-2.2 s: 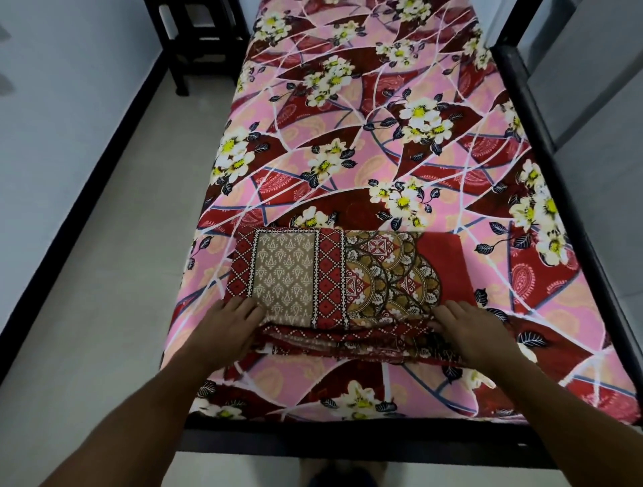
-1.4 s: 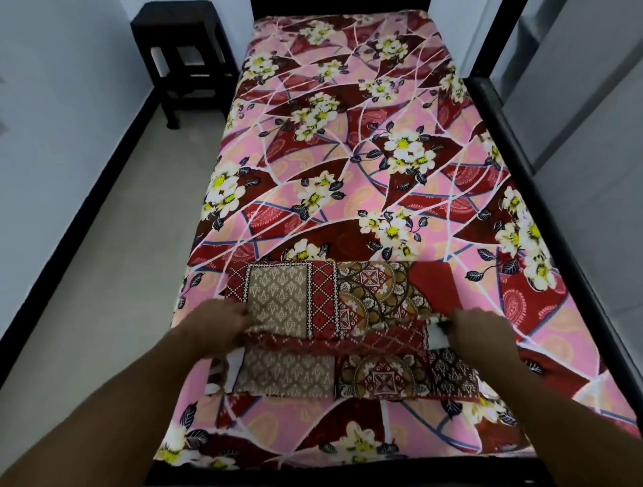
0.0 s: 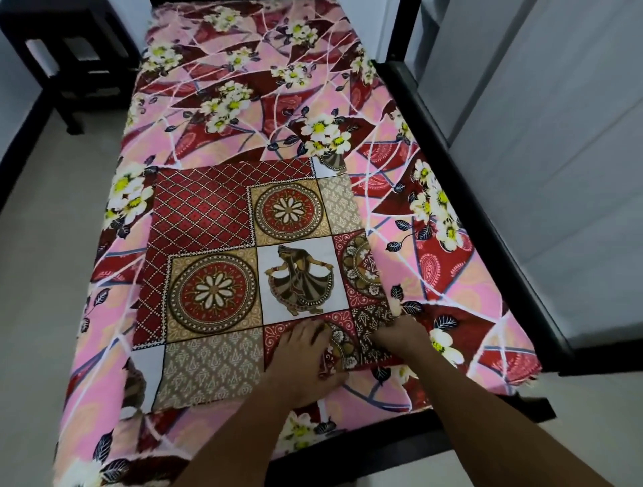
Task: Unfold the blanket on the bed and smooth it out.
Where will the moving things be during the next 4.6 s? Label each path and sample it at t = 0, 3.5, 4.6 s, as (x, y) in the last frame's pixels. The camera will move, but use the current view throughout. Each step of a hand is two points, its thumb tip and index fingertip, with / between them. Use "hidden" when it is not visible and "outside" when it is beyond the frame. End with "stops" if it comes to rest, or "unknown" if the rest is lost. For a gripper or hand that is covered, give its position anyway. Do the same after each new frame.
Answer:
red patterned blanket: (259, 281) (310, 269) (322, 278)
left hand: (347, 370)/(331, 324) (288, 382)/(289, 330) (258, 271)/(254, 284)
right hand: (373, 335)/(384, 339) (332, 382)/(332, 335) (343, 301)/(348, 308)

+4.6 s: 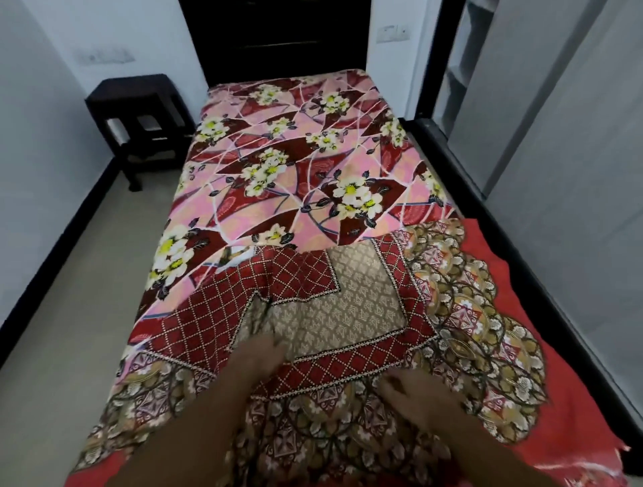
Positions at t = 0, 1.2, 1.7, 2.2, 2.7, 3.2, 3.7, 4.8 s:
red patterned blanket: (352, 356) (283, 331) (263, 324) (235, 342) (256, 330) (249, 362) (258, 395) (317, 381)
left hand: (285, 345)/(281, 358) (216, 259)/(196, 252) (186, 237)/(214, 256) (116, 253)/(105, 264) (134, 316)/(133, 333) (110, 410)/(112, 414) outside outside/(390, 460)
right hand: (375, 386)/(380, 394) (239, 247)/(263, 243) (201, 231)/(207, 231) (167, 247)/(162, 238) (180, 296)/(188, 290) outside/(135, 425) outside outside/(439, 432)

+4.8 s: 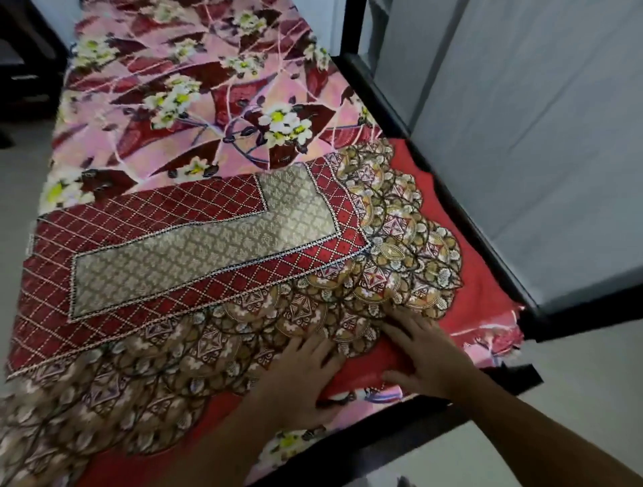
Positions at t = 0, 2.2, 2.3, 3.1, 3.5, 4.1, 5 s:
red patterned blanket: (261, 301) (316, 270) (329, 261) (309, 232) (306, 224) (325, 270) (316, 300)
right hand: (380, 373)/(381, 324) (474, 251)/(474, 264) (472, 235)/(472, 244) (397, 155)/(397, 164) (402, 150)/(404, 157) (469, 246)/(458, 254) (513, 313)/(518, 305)

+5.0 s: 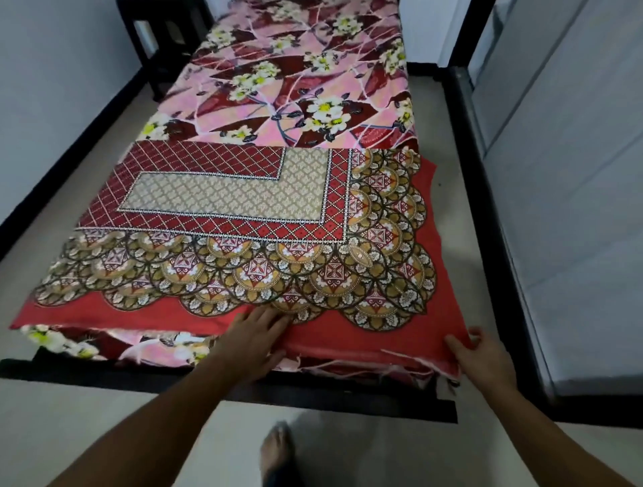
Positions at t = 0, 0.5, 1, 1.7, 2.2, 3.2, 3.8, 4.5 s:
red patterned blanket: (256, 246) (241, 241) (249, 222) (300, 213) (297, 205) (293, 185) (294, 183) (299, 181)
left hand: (283, 354)/(283, 323) (286, 351)/(285, 315) (318, 256)/(314, 225) (321, 233)/(319, 214) (333, 238)/(327, 212) (386, 137)/(391, 152) (392, 136)/(389, 152) (389, 150)/(381, 153)
right hand: (444, 336)/(461, 335) (444, 353)/(457, 356) (435, 269)/(443, 267) (429, 180)/(425, 189) (430, 184)/(431, 182) (387, 141)/(391, 140) (393, 148)/(394, 148) (427, 130)/(423, 141)

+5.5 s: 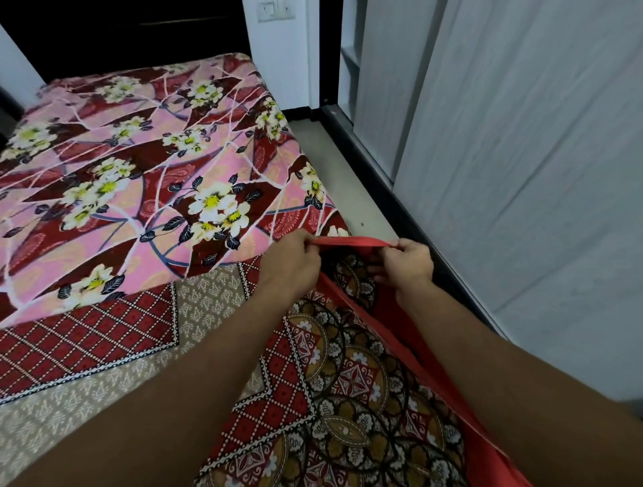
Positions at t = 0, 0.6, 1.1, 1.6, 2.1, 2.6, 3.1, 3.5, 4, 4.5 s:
red patterned blanket: (251, 392) (255, 396) (58, 473) hidden hidden hidden hidden hidden hidden hidden
left hand: (315, 240)/(321, 244) (328, 233)/(336, 246) (325, 275)/(328, 289) unknown
right hand: (383, 251)/(376, 248) (385, 238)/(377, 258) (324, 247)/(306, 257) unknown

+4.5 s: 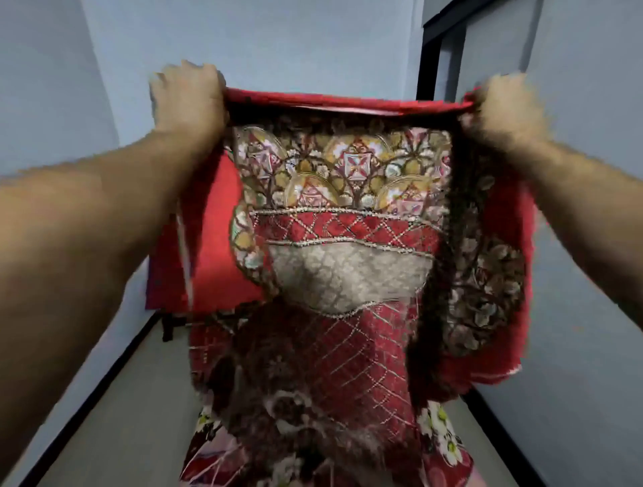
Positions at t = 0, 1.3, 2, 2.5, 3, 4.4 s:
red patterned blanket: (337, 286) (337, 420) (340, 429) (328, 372) (323, 230) (318, 434)
left hand: (204, 107)/(205, 94) (269, 341)/(255, 340) (282, 389)/(283, 394) (268, 325)/(272, 328) (247, 140)/(257, 114) outside
right hand: (473, 114)/(477, 107) (409, 349)/(406, 357) unknown

